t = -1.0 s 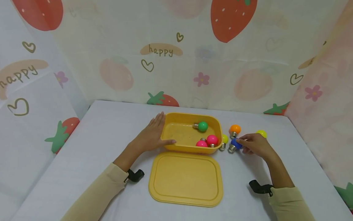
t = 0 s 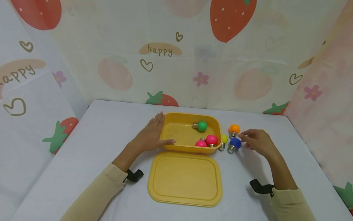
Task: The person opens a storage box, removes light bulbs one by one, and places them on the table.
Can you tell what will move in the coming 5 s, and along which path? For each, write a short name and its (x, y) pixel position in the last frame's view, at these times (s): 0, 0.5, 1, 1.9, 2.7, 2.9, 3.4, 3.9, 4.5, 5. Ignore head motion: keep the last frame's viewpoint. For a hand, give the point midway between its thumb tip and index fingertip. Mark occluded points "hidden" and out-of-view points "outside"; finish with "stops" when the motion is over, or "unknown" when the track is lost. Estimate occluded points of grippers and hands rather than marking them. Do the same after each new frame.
right hand: (233, 134) (229, 131) (224, 131) (203, 125) (194, 124) (194, 125) (195, 128) (194, 128) (194, 127) (196, 126)

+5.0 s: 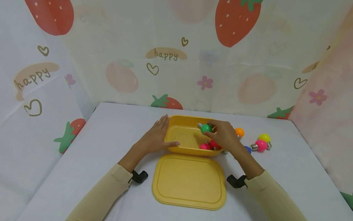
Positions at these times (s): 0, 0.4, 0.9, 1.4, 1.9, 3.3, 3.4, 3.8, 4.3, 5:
green light bulb: (205, 129) (208, 130) (213, 133) (220, 135) (224, 139) (244, 146) (246, 147) (252, 150) (258, 152) (261, 155)
right hand: (200, 128) (204, 129) (208, 132) (214, 134) (219, 138) (238, 143) (239, 144) (245, 146) (251, 148) (254, 151)

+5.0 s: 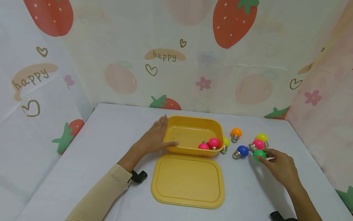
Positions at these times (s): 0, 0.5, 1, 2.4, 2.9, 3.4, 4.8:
green light bulb: (259, 155) (258, 158) (256, 160) (251, 159) stops
right hand: (251, 150) (251, 152) (250, 155) (251, 144) (232, 137) (218, 137) (202, 138)

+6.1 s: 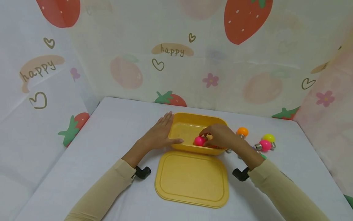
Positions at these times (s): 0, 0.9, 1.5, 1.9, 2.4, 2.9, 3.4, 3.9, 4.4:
pink light bulb: (200, 141) (200, 134) (215, 129) (226, 130) (240, 132) (256, 137) (269, 141) (278, 143) (284, 149)
right hand: (198, 139) (197, 134) (210, 129) (221, 128) (234, 130) (249, 134) (263, 137) (270, 139) (276, 144)

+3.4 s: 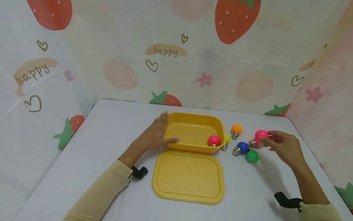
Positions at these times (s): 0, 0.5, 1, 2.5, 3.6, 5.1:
pink light bulb: (261, 137) (270, 139) (276, 144) (273, 150) (276, 150) hidden
right hand: (256, 134) (263, 135) (269, 140) (268, 146) (269, 144) (244, 133)

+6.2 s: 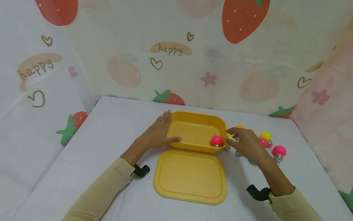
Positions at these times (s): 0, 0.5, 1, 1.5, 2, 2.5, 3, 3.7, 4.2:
pink light bulb: (216, 141) (216, 141) (216, 141) (216, 141) (215, 141) (212, 141) (210, 140) (211, 134) (217, 133)
right hand: (220, 135) (218, 134) (212, 132) (208, 133) (207, 133) (206, 136) (204, 136) (205, 130) (211, 129)

